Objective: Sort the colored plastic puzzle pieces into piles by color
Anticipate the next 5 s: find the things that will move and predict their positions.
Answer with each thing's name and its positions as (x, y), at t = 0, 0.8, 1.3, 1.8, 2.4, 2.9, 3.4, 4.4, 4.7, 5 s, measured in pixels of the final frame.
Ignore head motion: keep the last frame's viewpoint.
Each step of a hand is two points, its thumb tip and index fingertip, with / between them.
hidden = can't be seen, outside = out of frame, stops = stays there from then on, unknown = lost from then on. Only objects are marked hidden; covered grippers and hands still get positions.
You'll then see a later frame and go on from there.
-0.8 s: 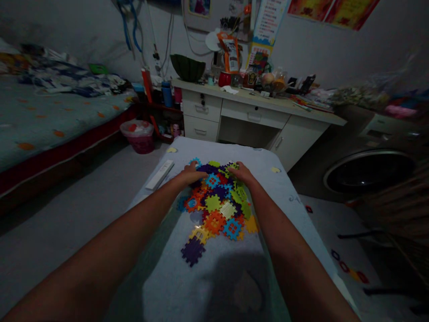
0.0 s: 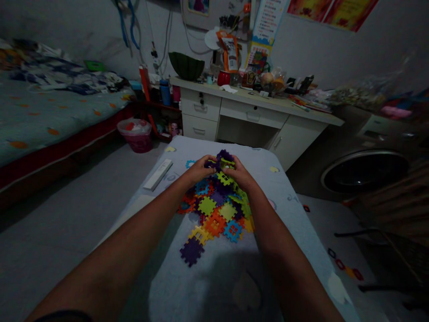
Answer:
pile of colorful puzzle pieces: (215, 202) (218, 209) (221, 204) (220, 202) (218, 205) (223, 204) (220, 205) (224, 210) stops
left hand: (216, 172)/(217, 162) (210, 240)/(206, 196) (225, 215)/(217, 181) (214, 194)/(207, 176) (214, 197)/(200, 172) (227, 190)/(217, 166) (203, 171)/(203, 166) (232, 171)/(229, 163) (227, 181)/(228, 171) (220, 209)/(228, 181)
right hand: (223, 171)/(224, 158) (231, 213)/(241, 188) (231, 196)/(237, 182) (221, 172)/(228, 164) (222, 172)/(227, 168) (230, 176)/(230, 172) (238, 183)/(236, 176) (246, 186)/(244, 185) stops

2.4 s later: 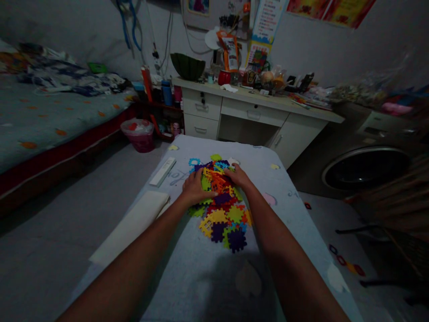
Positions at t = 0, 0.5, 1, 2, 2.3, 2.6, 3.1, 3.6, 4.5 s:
pile of colorful puzzle pieces: (221, 200) (226, 199) (222, 200) (226, 205) (225, 204) (225, 206) (224, 202) (227, 198) (231, 200)
left hand: (216, 193)/(202, 169) (228, 185)/(219, 163) (206, 168)/(205, 163) (234, 168)/(230, 160) (229, 177)/(230, 168) (223, 203)/(230, 177) (220, 240)/(217, 195) (229, 219)/(219, 183) (222, 205)/(214, 183)
right hand: (224, 169)/(228, 165) (231, 172)/(232, 169) (239, 179)/(238, 173) (247, 182)/(245, 181) (246, 182)/(245, 181) (249, 182)/(247, 181) (237, 193)/(242, 189) (238, 193)/(240, 187) (249, 206)/(255, 191)

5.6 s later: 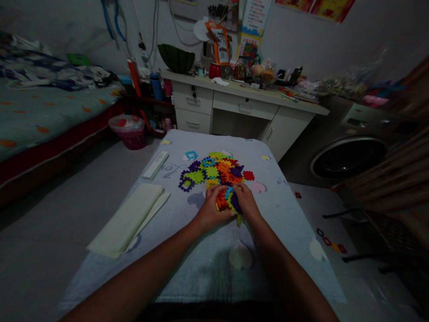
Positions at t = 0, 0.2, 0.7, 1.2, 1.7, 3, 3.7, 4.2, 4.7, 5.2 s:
pile of colorful puzzle pieces: (220, 181) (219, 179) (220, 178) (215, 181) (211, 190) (215, 192) (216, 191) (214, 186) (214, 189) (216, 189)
light blue frame puzzle piece: (191, 155) (191, 155) (191, 155) (191, 155) (193, 155) (206, 161) hidden hidden hidden hidden
left hand: (233, 213)/(228, 189) (225, 191)/(220, 171) (208, 168)/(206, 156) (208, 172)/(204, 164) (196, 155)/(192, 153) (202, 211)/(194, 180) (202, 206)/(196, 174) (208, 216)/(201, 176) unknown
right hand: (235, 184)/(232, 186) (233, 170)/(228, 172) (239, 162)/(239, 160) (221, 169)/(224, 167) (225, 157)/(225, 154) unknown

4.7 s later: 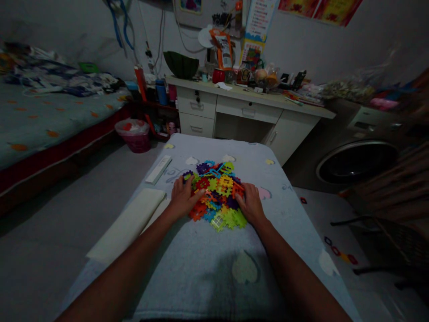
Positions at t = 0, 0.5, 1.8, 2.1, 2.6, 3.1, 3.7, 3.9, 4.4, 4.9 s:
pile of colorful puzzle pieces: (217, 194) (219, 194) (216, 199) stops
right hand: (236, 194)/(239, 184) (246, 189)/(242, 186) (219, 164)/(215, 168) (223, 161)/(219, 163) (208, 161)/(206, 162) (229, 161)/(223, 159) (235, 175)/(230, 175) (234, 174)/(227, 171) (236, 172)/(233, 169) (242, 179)/(240, 180)

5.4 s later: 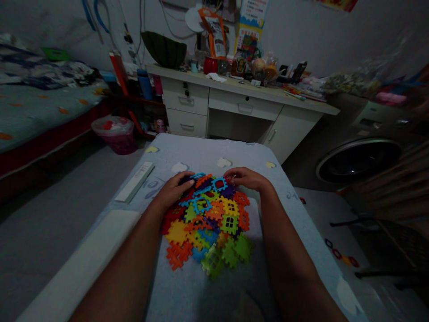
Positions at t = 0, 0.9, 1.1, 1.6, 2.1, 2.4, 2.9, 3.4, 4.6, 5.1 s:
orange square puzzle piece: (242, 199) (241, 199) (239, 197) (240, 188) (248, 167) (232, 187) stops
red square puzzle piece: hidden (216, 189) (216, 189) (216, 189) (216, 189) (216, 189) (218, 186) (248, 162) (258, 158) (257, 160)
right hand: (231, 184)/(225, 179) (241, 194)/(241, 190) (237, 196)/(236, 195) (243, 184)/(241, 184) (254, 168)/(254, 163) (241, 183)/(239, 182) (221, 192)/(219, 187) (253, 164)/(255, 159) (262, 157)/(261, 157) (261, 165)/(258, 162)

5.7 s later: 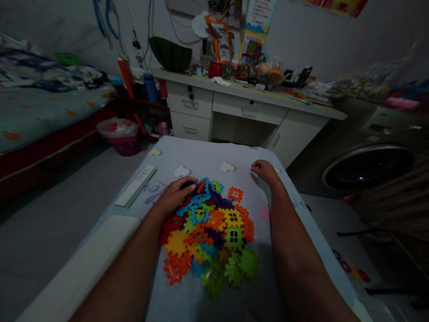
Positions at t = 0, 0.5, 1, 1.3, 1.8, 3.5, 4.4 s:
orange square puzzle piece: (235, 194) (236, 195) (265, 167) (262, 177) stops
right hand: (253, 170)/(250, 170) (240, 191)/(235, 191) (271, 167)/(269, 165) (267, 184)/(265, 182) (266, 182)/(265, 174) (262, 179)/(262, 172) (215, 186)/(207, 183)

